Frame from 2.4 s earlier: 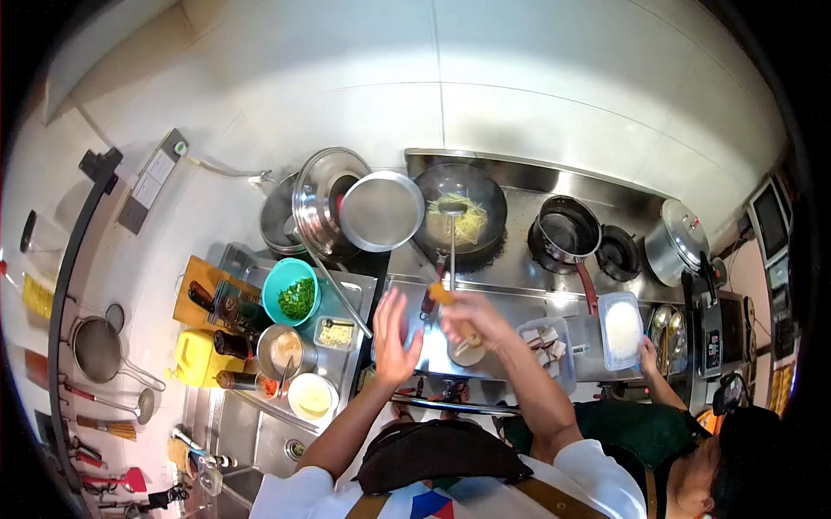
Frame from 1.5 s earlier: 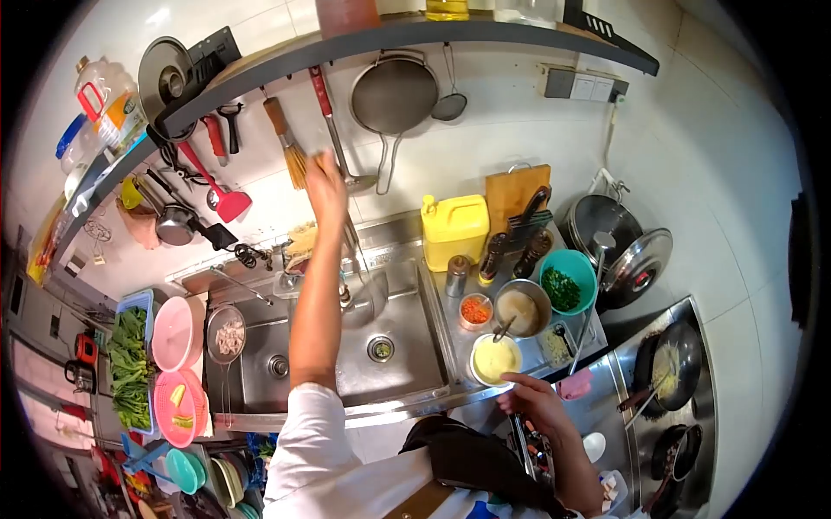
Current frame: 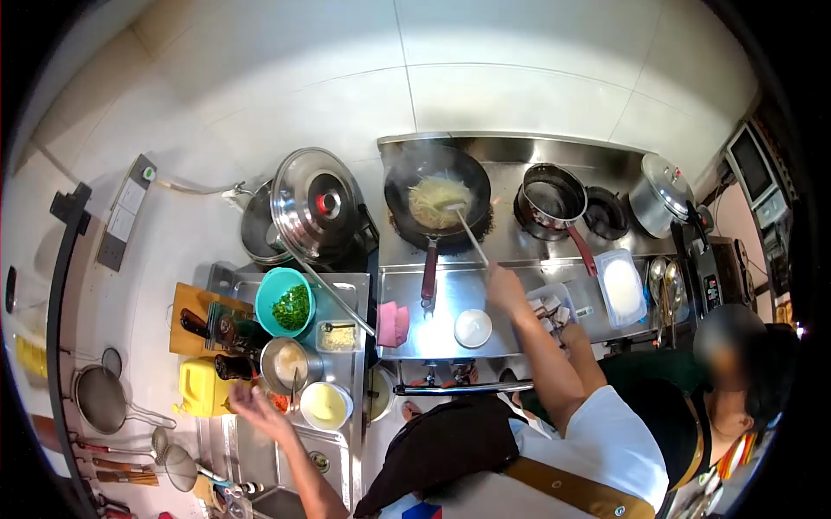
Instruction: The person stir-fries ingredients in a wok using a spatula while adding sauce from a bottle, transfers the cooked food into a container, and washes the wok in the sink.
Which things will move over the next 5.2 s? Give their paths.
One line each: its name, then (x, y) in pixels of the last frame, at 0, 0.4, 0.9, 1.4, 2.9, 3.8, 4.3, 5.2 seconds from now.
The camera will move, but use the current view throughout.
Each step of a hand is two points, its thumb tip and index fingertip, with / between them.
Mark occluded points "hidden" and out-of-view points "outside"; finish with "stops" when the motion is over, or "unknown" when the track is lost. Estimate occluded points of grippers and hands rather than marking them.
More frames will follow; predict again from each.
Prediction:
long metal spatula: (470, 235) (472, 231) (478, 223) (469, 221) (461, 207) (446, 203) (450, 205) (469, 207)
left hand: (254, 390)/(233, 383) (337, 338)/(319, 325) (384, 323)/(377, 309) (408, 323)/(408, 315) (415, 274)/(416, 281) (423, 278)/(423, 283) (418, 277)/(417, 284) (424, 280)/(424, 283)
right hand: (489, 278)/(490, 270) (499, 271)/(497, 265) (515, 240)/(511, 238) (493, 250)/(493, 244) (511, 230)/(500, 218) (462, 229)/(463, 223) (487, 224)/(483, 213) (501, 210)/(501, 203)

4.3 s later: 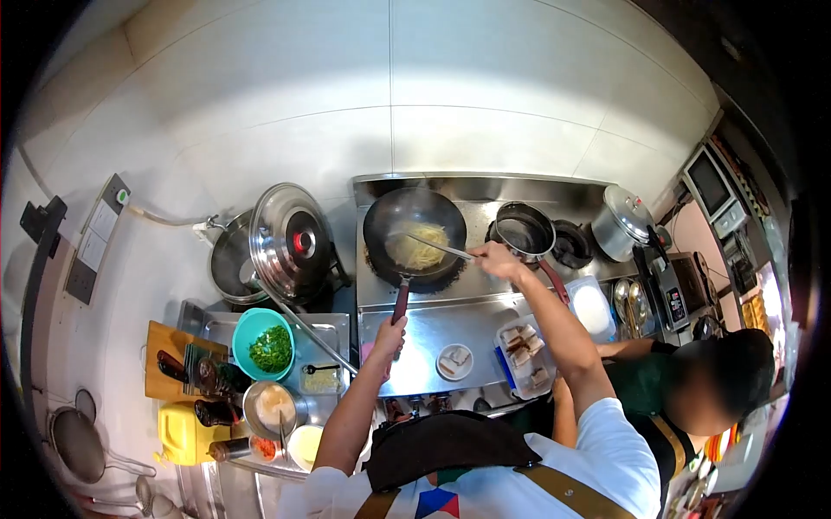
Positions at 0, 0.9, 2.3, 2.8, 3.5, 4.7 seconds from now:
long metal spatula: (435, 245) (455, 247) (471, 244) (445, 260) (429, 260) (457, 262)
left hand: (407, 316)/(405, 323) (411, 318)/(410, 322) (412, 317)/(410, 323) (411, 317)/(410, 322) (403, 329)/(406, 332) (385, 365)/(389, 365)
right hand: (473, 263)/(468, 253) (490, 250)/(487, 244) (490, 274)/(490, 269) (479, 296)/(473, 286) (471, 287)/(473, 286) (475, 283)/(476, 281)

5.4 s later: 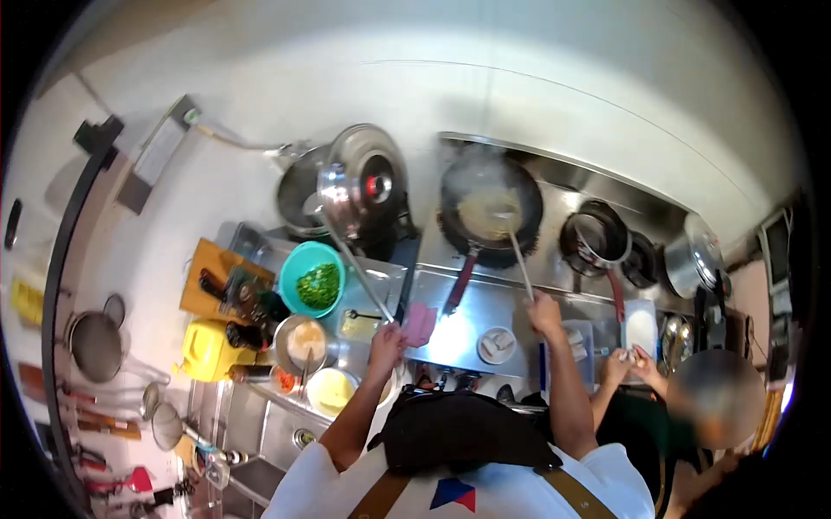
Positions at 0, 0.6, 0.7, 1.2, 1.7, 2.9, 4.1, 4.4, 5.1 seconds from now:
long metal spatula: (518, 253) (508, 251) (506, 249) (505, 246) (535, 233) (559, 239) (478, 228) (485, 242) (517, 229)
dark sauce bottle with yellow cap: (247, 336) (247, 336) (247, 336) (247, 336) (247, 336) (247, 336) (237, 337) (241, 334) (442, 194)
handful of chopped green onions: hidden hidden (319, 273) (312, 277) (401, 222) (511, 204) hidden hidden hidden
left hand: (398, 329)/(401, 325) (328, 292)/(318, 268) (327, 289)/(320, 266) (310, 268)/(312, 268) (401, 205)/(407, 204) (506, 174)/(498, 178) (241, 330)/(227, 334) (217, 340)/(223, 327) (448, 189)/(432, 177)
right hand: (526, 298)/(531, 296) (525, 304)/(525, 302) (524, 305)/(524, 304) (522, 301)/(522, 303) (536, 287)/(535, 292) (549, 301)/(546, 299) (507, 262)/(509, 245) (393, 303)/(387, 298) (518, 271)/(529, 259)

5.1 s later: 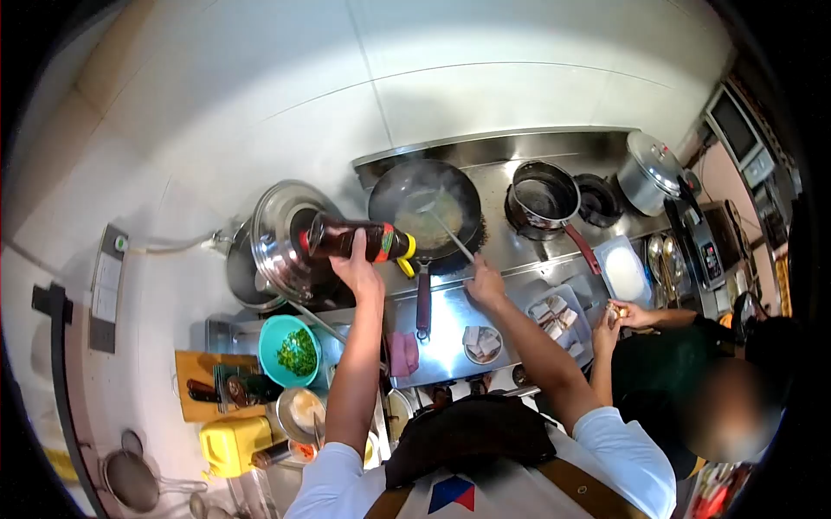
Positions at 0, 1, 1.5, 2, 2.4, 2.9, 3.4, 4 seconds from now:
long metal spatula: (452, 235) (461, 229) (442, 251) (449, 244) (455, 256) (467, 252) (467, 251) (476, 263)
dark sauce bottle with yellow cap: (357, 240) (352, 188) (276, 355) (235, 426) (253, 424) stops
left hand: (362, 231)/(344, 225) (341, 177)/(333, 177) (271, 350)/(258, 343) (235, 418)/(225, 431) (255, 419)/(251, 425) (328, 357)/(329, 349) (405, 230)/(392, 221) (443, 284)/(435, 292)
right hand: (472, 272)/(479, 255) (477, 260)/(478, 251) (364, 304)/(354, 316) (479, 280)/(487, 263) (500, 285)/(496, 273) (509, 276)/(505, 266) (496, 273)/(499, 267) (525, 280)/(527, 275)

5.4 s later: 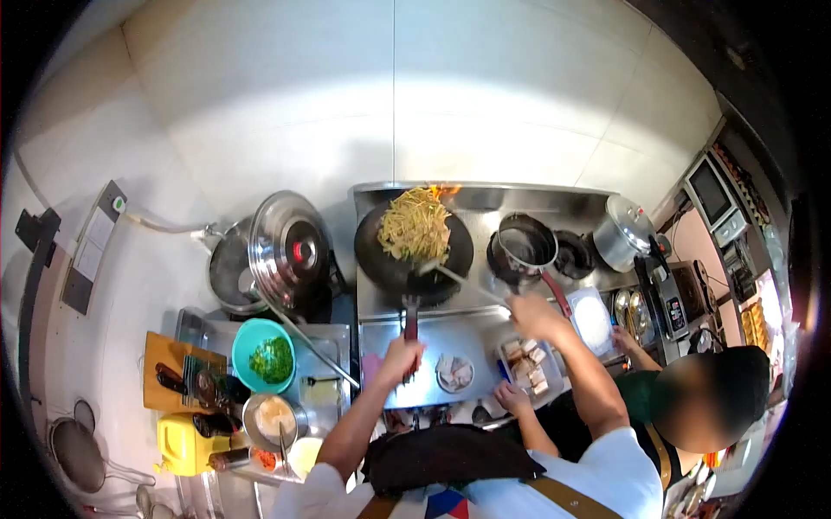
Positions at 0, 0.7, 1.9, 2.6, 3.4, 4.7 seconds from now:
long metal spatula: (464, 282) (444, 260) (432, 224) (465, 281) (459, 284) (465, 243)
left hand: (425, 344)/(420, 351) (426, 324)/(422, 328) (425, 326)/(421, 328) (431, 336)/(425, 346) (427, 331)/(422, 338) (427, 327)/(424, 330)
right hand: (516, 316)/(511, 309) (480, 285)/(473, 280) (449, 237)/(454, 243) (513, 319)/(506, 313) (503, 313)/(498, 307) (489, 238)/(496, 240)

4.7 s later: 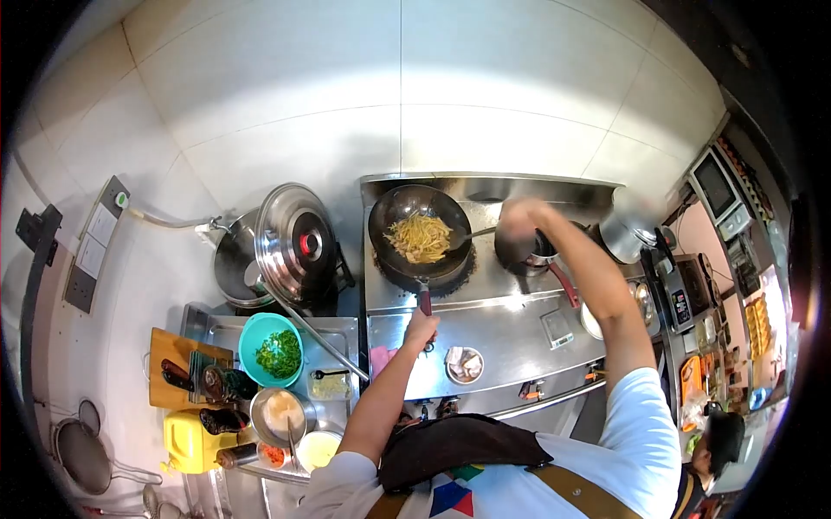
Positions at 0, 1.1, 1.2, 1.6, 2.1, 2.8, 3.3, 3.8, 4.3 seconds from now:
long metal spatula: (475, 234) (450, 249) (454, 257) (483, 247) (462, 243) (485, 225) (456, 224) (451, 215) (471, 260)
right hand: (500, 229)/(506, 230) (490, 263)/(487, 259) (490, 274)/(488, 270) (520, 238)/(519, 235) (500, 221)/(501, 221) (515, 219)/(522, 223) (498, 230)/(498, 222) (477, 220)/(481, 225) (515, 288)/(505, 275)

